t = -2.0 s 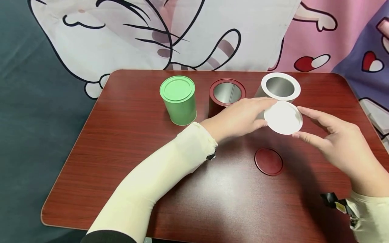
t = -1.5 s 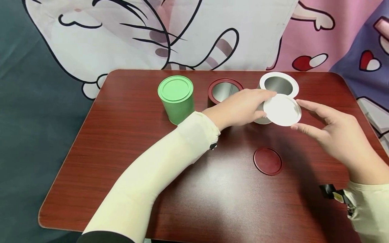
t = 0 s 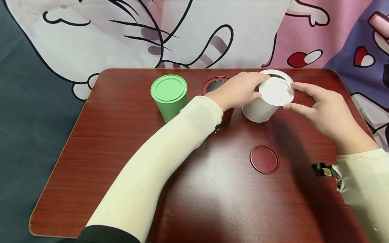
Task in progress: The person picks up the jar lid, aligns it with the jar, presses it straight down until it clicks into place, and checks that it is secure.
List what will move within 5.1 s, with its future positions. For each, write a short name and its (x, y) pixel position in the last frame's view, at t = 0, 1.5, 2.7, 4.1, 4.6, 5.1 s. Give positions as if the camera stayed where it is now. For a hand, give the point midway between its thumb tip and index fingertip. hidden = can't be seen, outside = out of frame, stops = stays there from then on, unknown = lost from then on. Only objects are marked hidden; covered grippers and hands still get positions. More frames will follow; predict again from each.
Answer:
white round jar lid: (277, 91) (276, 83) stops
left hand: (268, 89) (268, 79) (267, 76) (269, 80) (267, 80) (271, 82)
right hand: (289, 95) (288, 85) (287, 84) (285, 83) (287, 85) (292, 88)

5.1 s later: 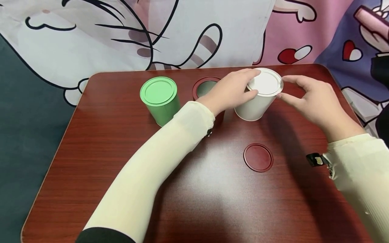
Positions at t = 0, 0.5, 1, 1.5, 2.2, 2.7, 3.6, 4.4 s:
left hand: (260, 81) (263, 92) (260, 108) (254, 120) (250, 130) (248, 138) (251, 145) (250, 149)
right hand: (281, 86) (284, 92) (284, 102) (283, 115) (282, 135) (280, 143) (274, 151) (271, 156)

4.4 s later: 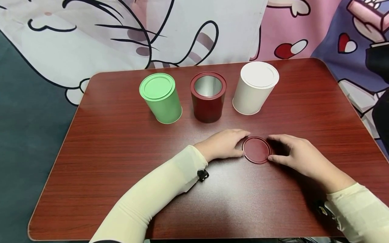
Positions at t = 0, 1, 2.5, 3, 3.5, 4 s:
dark red round jar lid: (257, 150) (255, 149) (253, 150) (250, 149) (243, 146) (235, 143)
left hand: (248, 142) (249, 144) (247, 145) (243, 144) (235, 142) (227, 139)
right hand: (268, 148) (266, 151) (264, 150) (261, 150) (255, 147) (248, 143)

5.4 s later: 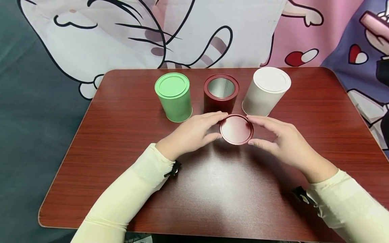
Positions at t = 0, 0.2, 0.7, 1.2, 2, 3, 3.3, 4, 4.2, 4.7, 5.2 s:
dark red round jar lid: (236, 130) (234, 127) (230, 121) (227, 115) (225, 110) (223, 100) (221, 98) (221, 96) (221, 95) (220, 93) (220, 91)
left hand: (225, 126) (223, 123) (217, 117) (215, 112) (213, 109) (212, 100) (211, 97) (211, 94) (210, 93) (210, 90) (210, 88)
right hand: (250, 132) (249, 130) (243, 124) (241, 118) (238, 112) (235, 101) (234, 99) (233, 97) (233, 96) (232, 93) (232, 91)

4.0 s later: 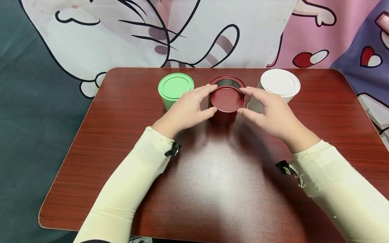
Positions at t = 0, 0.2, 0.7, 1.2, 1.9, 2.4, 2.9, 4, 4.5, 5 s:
dark red round jar lid: (227, 99) (227, 98) (227, 95) (226, 93) (227, 91) stops
left hand: (216, 97) (216, 96) (216, 93) (216, 90) (217, 87) stops
right hand: (240, 100) (240, 99) (239, 96) (238, 94) (240, 90) stops

